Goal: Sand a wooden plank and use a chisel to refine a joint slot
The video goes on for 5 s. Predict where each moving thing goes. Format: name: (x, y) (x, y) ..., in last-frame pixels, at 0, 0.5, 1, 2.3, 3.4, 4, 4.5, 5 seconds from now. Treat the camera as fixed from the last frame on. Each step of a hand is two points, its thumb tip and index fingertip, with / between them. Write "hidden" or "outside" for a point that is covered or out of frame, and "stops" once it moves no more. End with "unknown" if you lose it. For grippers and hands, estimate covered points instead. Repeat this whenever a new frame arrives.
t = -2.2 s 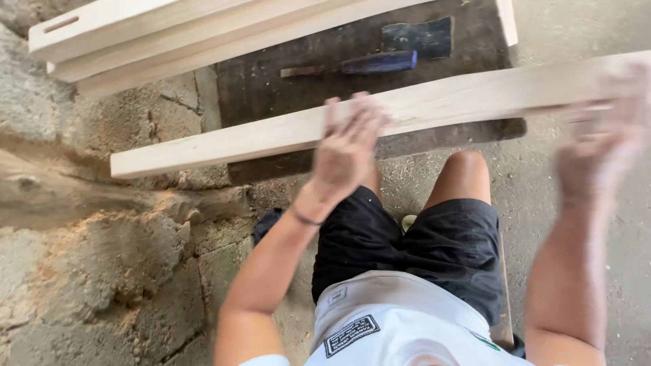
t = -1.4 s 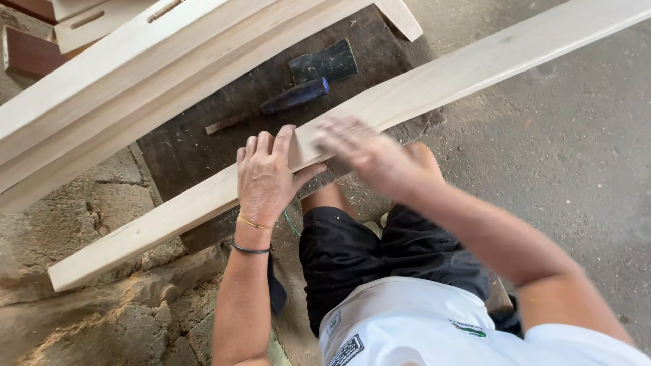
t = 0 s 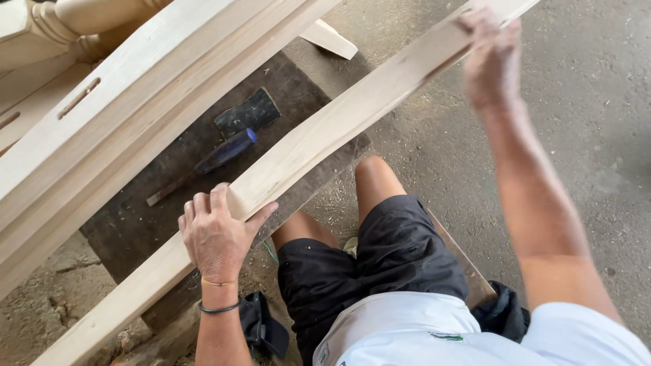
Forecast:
long pale wooden plank: (300, 150) (317, 144) (310, 148) (301, 155) (304, 148) (299, 159) (313, 143) (276, 165)
folded red sandpaper: hidden hidden hidden (486, 9) (345, 118) (409, 79) (449, 45) (294, 164)
left hand: (277, 206)/(223, 190) (279, 208)/(226, 192) (279, 209)/(226, 192) (277, 208)/(224, 192) (273, 211)/(225, 193) (274, 216)/(224, 196) (273, 211)/(226, 190) (255, 213)/(217, 193)

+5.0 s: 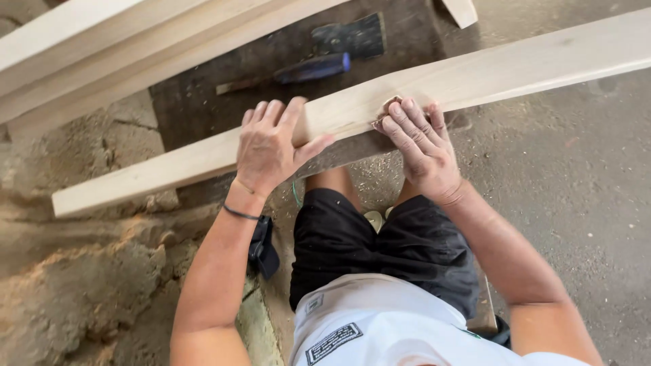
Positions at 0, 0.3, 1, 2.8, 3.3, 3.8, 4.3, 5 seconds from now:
long pale wooden plank: (371, 104) (368, 106) (308, 132) (206, 183) (185, 194) (202, 187) (211, 186) (288, 143)
folded red sandpaper: (389, 112) (476, 96) hidden hidden (251, 112) stops
blue-handled chisel: (285, 75) (285, 75) (285, 75) (285, 75) (290, 104) (295, 133) (207, 243) (237, 245)
left hand: (328, 143)/(300, 106) (276, 163)/(249, 122) (101, 195)/(69, 185) (168, 209)/(129, 199) (128, 221)/(102, 216) (99, 245)/(92, 228) (102, 248)/(105, 226) (160, 210)/(130, 224)
right hand: (422, 129)/(394, 115) (487, 121)/(463, 112) (346, 159)/(312, 157) unknown

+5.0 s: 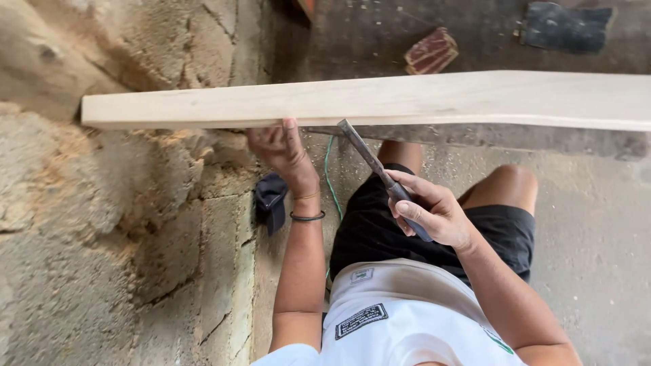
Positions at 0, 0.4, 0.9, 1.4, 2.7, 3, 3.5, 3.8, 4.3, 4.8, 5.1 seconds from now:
long pale wooden plank: (478, 98) (497, 97) (525, 97) (522, 102) (485, 91) (470, 94) (496, 84) (506, 88) (512, 104) stops
blue-handled chisel: (390, 183) (449, 192) (510, 204) (593, 228) (504, 9) outside stops
dark gray sandpaper sheet: (566, 27) (566, 27) (566, 27) (566, 27) (566, 27) (566, 27) (566, 27) (566, 29) (634, 8) (561, 99) outside
left hand: (290, 116)/(247, 118) (394, 122)/(361, 94) (527, 121)/(507, 70) outside (369, 125)/(350, 73) (237, 105)/(217, 95) (384, 107)/(346, 79) (479, 126)/(457, 64) (491, 138)/(456, 81) (480, 141)/(459, 85) (476, 143)/(455, 88)
right hand: (401, 207)/(388, 174) (470, 220)/(465, 185) (546, 235)/(555, 201) (637, 259)/outside (534, 36)/outside (442, 30)/(435, 10) (573, 43)/(621, 15) (567, 46)/(593, 24) outside (527, 140)/(549, 89) outside

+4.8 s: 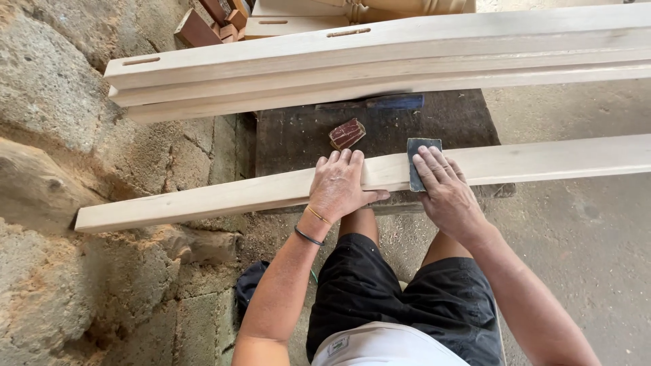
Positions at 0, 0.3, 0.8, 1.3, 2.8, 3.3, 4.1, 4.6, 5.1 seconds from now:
long pale wooden plank: (392, 172) (395, 172) (405, 169) (414, 169) (418, 170) (425, 170) (438, 169) (462, 164) (450, 162)
dark gray sandpaper sheet: (424, 163) (558, 154) (500, 150) (519, 144) (490, 167) (567, 149) (508, 143) (400, 161) (406, 154)
left hand: (384, 200)/(358, 164) (382, 202)/(356, 166) (386, 200)/(363, 163) (396, 193)/(365, 161) (396, 196)/(367, 162) (399, 198)/(375, 161) (405, 199)/(390, 161) (323, 213)/(289, 185) (302, 218)/(266, 197)
right hand: (421, 194)/(415, 158) (549, 174)/(541, 161) (497, 180)/(493, 158) (517, 170)/(515, 147) (491, 191)/(491, 165) (551, 170)/(554, 152) (507, 160)/(495, 139) (406, 191)/(396, 163) (413, 179)/(401, 164)

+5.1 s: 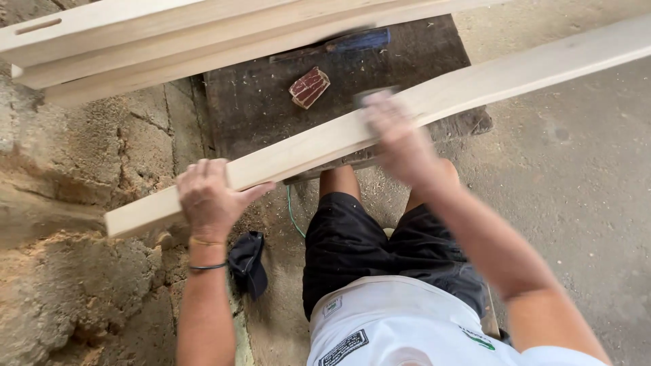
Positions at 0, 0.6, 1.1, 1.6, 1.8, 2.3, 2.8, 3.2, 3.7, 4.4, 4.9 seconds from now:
long pale wooden plank: (422, 104) (427, 100) (413, 99) (365, 125) (343, 136) (308, 147) (287, 159) (284, 165) (327, 143) (410, 103) (387, 111)
dark gray sandpaper sheet: (374, 102) (399, 109) (393, 110) (411, 98) (335, 129) (281, 154) (108, 232) (117, 238) (160, 203) (261, 149) (469, 65)
left hand: (273, 189)/(230, 171) (227, 211)/(180, 197) (111, 210)/(147, 202) (88, 232)/(128, 214) (98, 228)/(125, 215) (95, 235)/(117, 217) (107, 234)/(112, 222) (102, 234)/(107, 217) (108, 227)/(130, 212) (138, 210)/(138, 208) (136, 203)/(138, 197)
right hand: (385, 128)/(370, 113) (417, 136)/(399, 107) (398, 131)/(381, 115) (410, 121)/(395, 108) (356, 147)/(328, 141) (294, 167)/(266, 158) (146, 243)/(114, 244) (146, 256)/(124, 255) (186, 234)/(155, 225) (261, 175)/(249, 155) (449, 88)/(447, 74)

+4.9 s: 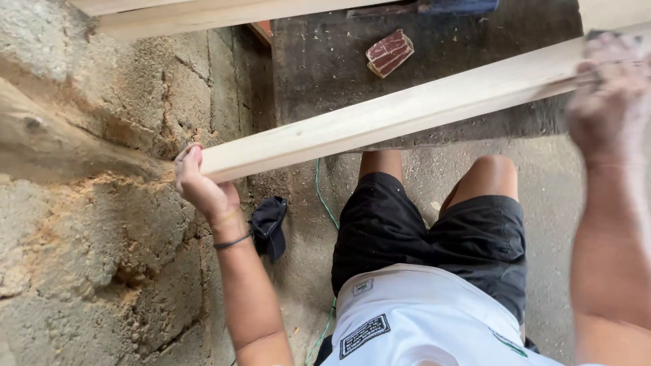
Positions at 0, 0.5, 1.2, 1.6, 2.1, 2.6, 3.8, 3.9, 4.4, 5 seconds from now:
long pale wooden plank: (488, 87) (494, 68) (493, 62) (498, 68) (475, 58) (462, 67) (387, 87) (391, 86) (391, 90) (411, 85)
dark gray sandpaper sheet: (608, 43) hidden hidden hidden hidden hidden (224, 116) (182, 132) (170, 137) (184, 128)
left hand: (196, 152)/(197, 146) (193, 121)/(197, 123) (174, 110)/(190, 119) (164, 109)/(186, 118) (155, 115)/(176, 116) (165, 138)/(179, 130) (181, 136)/(177, 125) (181, 137)/(175, 125) (186, 139)/(179, 130) (181, 144)/(187, 125)
right hand: (573, 69)/(571, 52) (479, 95)/(451, 67) (467, 73)/(463, 44) (369, 114)/(363, 87) (252, 130)/(243, 92) (401, 91)/(381, 72) (263, 140)/(220, 128) (229, 148)/(188, 140) (210, 165)/(185, 162) (221, 162)/(183, 149)

